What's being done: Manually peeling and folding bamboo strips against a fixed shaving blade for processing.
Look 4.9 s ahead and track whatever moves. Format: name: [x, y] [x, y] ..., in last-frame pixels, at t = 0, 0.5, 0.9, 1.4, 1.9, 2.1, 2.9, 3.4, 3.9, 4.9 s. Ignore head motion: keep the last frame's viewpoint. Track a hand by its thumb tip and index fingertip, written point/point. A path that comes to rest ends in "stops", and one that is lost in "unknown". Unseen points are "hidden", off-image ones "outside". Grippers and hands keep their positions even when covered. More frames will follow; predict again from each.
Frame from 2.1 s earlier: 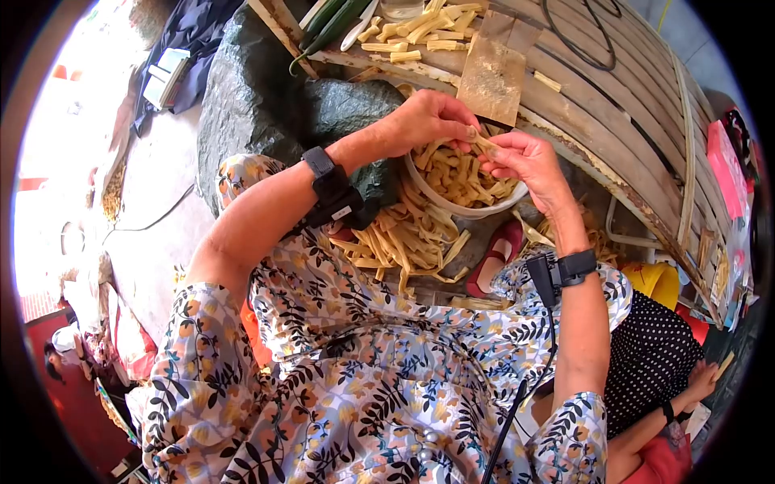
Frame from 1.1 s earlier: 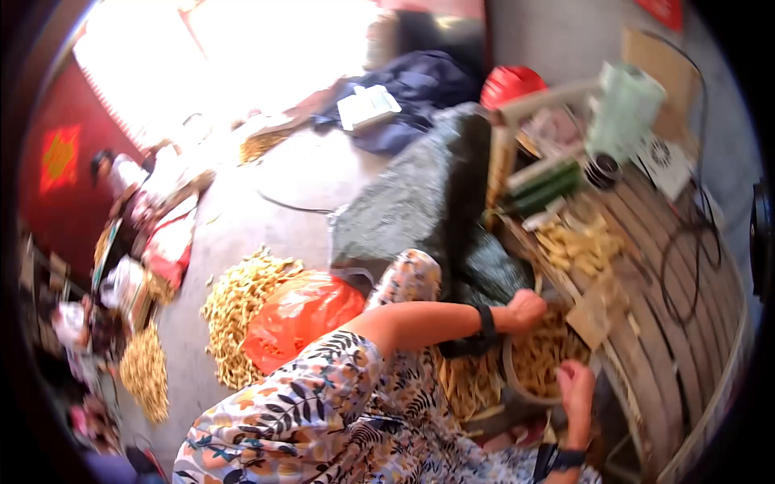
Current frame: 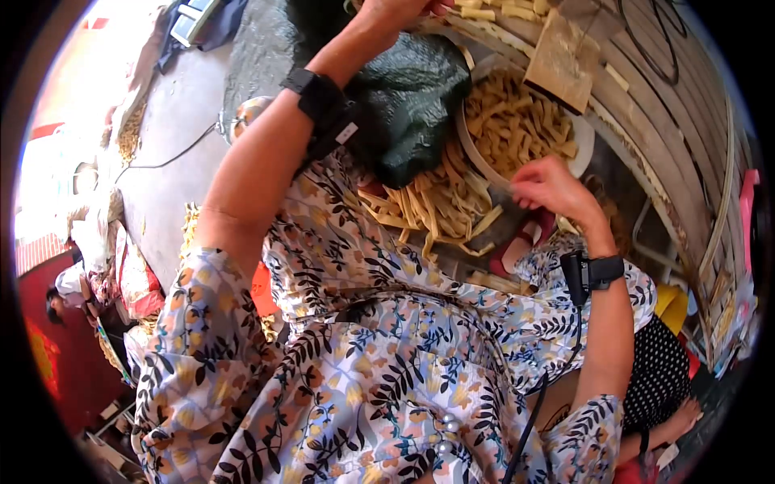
long pale yellow bamboo strip: hidden [412, 244] [400, 234] [381, 220] [545, 157] [559, 139] [501, 165] [569, 153] [580, 157] [565, 105]

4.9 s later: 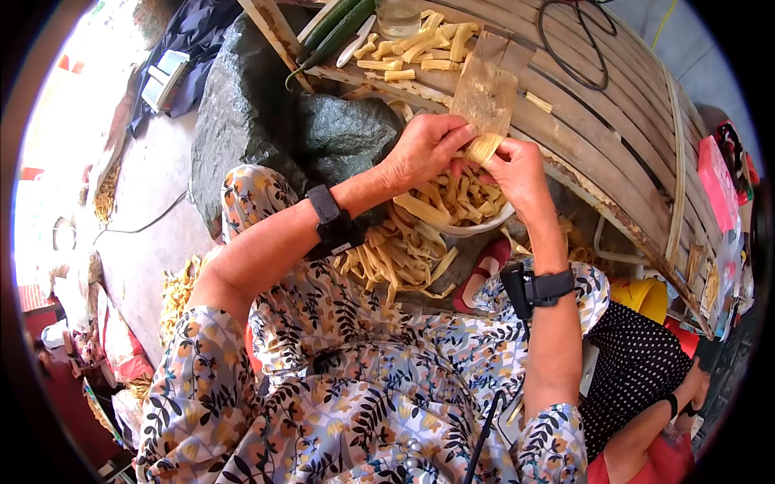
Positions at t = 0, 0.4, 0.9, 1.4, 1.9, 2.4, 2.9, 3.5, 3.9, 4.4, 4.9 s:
long pale yellow bamboo strip: [480, 150] [464, 153] [486, 151] [481, 146] [481, 124] [483, 80] [495, 60] [488, 67] [451, 115] [483, 136] [469, 178]
left hand: [476, 138]/[472, 144] [474, 138]/[472, 138] [474, 150]/[471, 172] [467, 144]/[464, 164] [466, 122]/[460, 141] [469, 73]/[464, 93] [482, 54]/[477, 65] [479, 59]/[474, 67] [478, 80]/[497, 103] [470, 142]/[474, 149] [463, 157]/[459, 150]
right hand: [475, 144]/[470, 149] [483, 148]/[480, 142] [536, 135]/[528, 130] [498, 142]/[496, 140] [517, 118]/[504, 126] [513, 83]/[507, 79] [526, 65]/[522, 67] [517, 80]/[514, 82] [506, 146]/[502, 143] [528, 134]/[524, 121] [475, 176]/[466, 184]

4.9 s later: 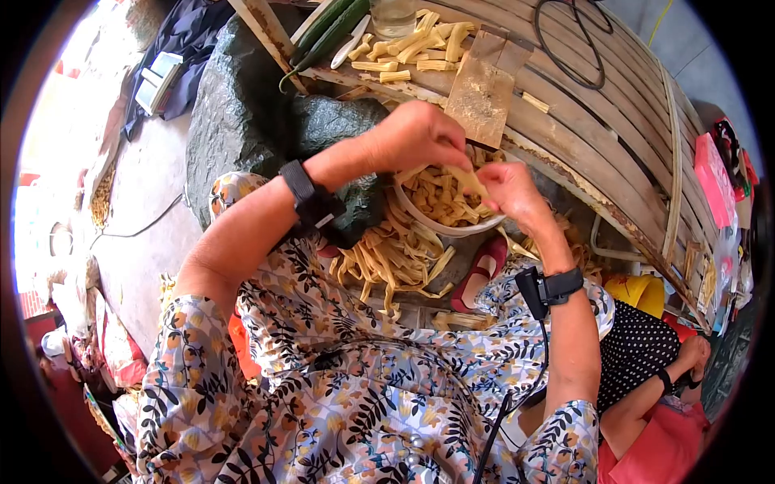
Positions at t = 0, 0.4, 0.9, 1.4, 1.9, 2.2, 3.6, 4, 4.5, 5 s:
long pale yellow bamboo strip: [467, 179] [480, 151] [483, 148] [481, 143] [490, 148] [488, 147] [494, 70] [492, 65] [441, 119] [501, 172]
left hand: [462, 159]/[457, 152] [480, 151]/[489, 178] [474, 133]/[472, 141] [478, 147]/[471, 145] [472, 148]/[475, 171] [471, 142]/[470, 166] [477, 63]/[470, 70] [479, 58]/[473, 64] [471, 103]/[476, 108] [478, 167]/[480, 159]
right hand: [473, 177]/[464, 185] [475, 149]/[470, 130] [474, 151]/[478, 144] [484, 154]/[484, 152] [505, 142]/[502, 140] [498, 144]/[495, 139] [527, 79]/[524, 77] [523, 73]/[520, 72] [504, 148]/[508, 136] [511, 153]/[511, 156]

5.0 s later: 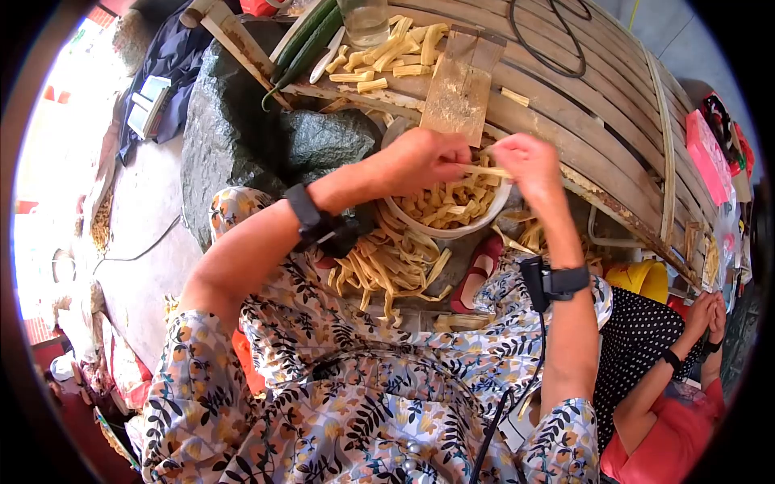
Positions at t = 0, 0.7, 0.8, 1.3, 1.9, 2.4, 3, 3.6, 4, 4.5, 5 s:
long pale yellow bamboo strip: [482, 171] [470, 165] [469, 165] [457, 162] [464, 154] [478, 148] [478, 145] [465, 149] [455, 98] [466, 59] [437, 87]
left hand: [457, 168]/[459, 159] [463, 167]/[483, 200] [464, 162]/[485, 187] [462, 143]/[453, 146] [458, 140]/[462, 143] [454, 151]/[453, 172] [455, 153]/[450, 174] [446, 152]/[445, 172] [437, 99]/[440, 111] [449, 57]/[447, 66] [437, 83]/[442, 93]
right hand: [492, 150]/[491, 153] [458, 171]/[456, 145] [458, 171]/[460, 144] [455, 163]/[459, 164] [484, 145]/[482, 143] [504, 131]/[499, 127] [504, 125]/[493, 126] [481, 142]/[475, 137] [502, 90]/[493, 89] [504, 59]/[500, 59] [498, 95]/[493, 95]

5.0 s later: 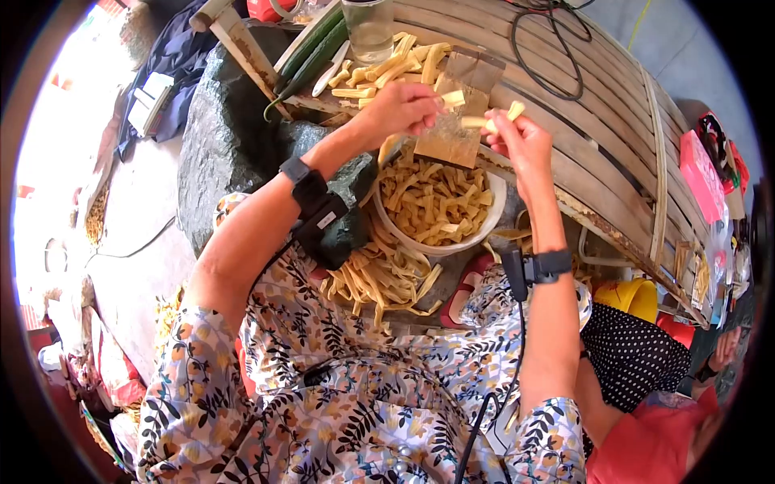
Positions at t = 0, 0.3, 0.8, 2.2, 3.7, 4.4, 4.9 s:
long pale yellow bamboo strip: [436, 109] [457, 160] [471, 179] [468, 186] [462, 172] [455, 101] [452, 78]
left hand: [437, 105]/[441, 115] [451, 167]/[452, 161] [452, 192]/[454, 185] [466, 184]/[478, 201] [450, 177]/[447, 196] [433, 100]/[436, 115] [438, 75]/[435, 87]
right hand: [494, 119]/[490, 119] [484, 153]/[483, 140] [475, 180]/[476, 188] [458, 191]/[457, 165] [467, 171]/[464, 167] [513, 111]/[502, 115] [504, 83]/[498, 87]

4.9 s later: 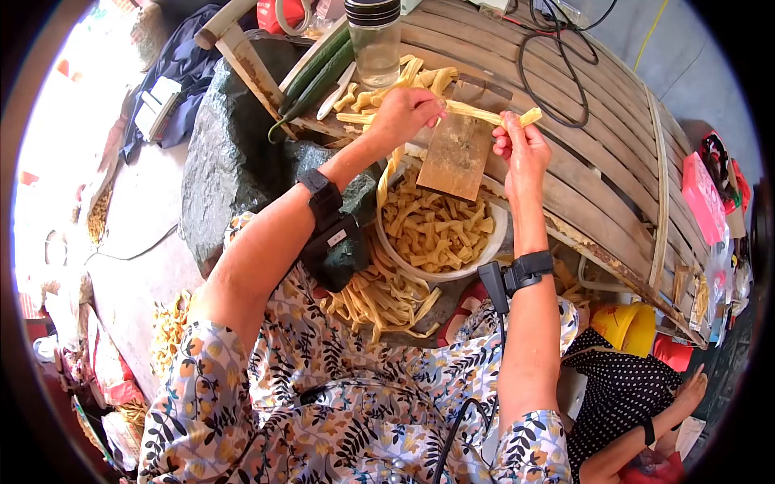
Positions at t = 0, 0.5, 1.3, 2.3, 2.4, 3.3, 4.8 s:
long pale yellow bamboo strip: [458, 108] [419, 144] [475, 196] [496, 222] [502, 205] [482, 195] [465, 203]
left hand: [443, 105]/[441, 116] [429, 134]/[436, 146] [460, 221]/[466, 214] [495, 203]/[488, 229] [486, 200]/[490, 215] [466, 180]/[475, 190] [441, 199]/[443, 216]
right hand: [509, 115]/[503, 118] [492, 159]/[488, 164] [480, 188]/[477, 188] [566, 280]/[481, 243] [533, 243]/[474, 213] [470, 198]/[477, 188] [499, 192]/[494, 185]

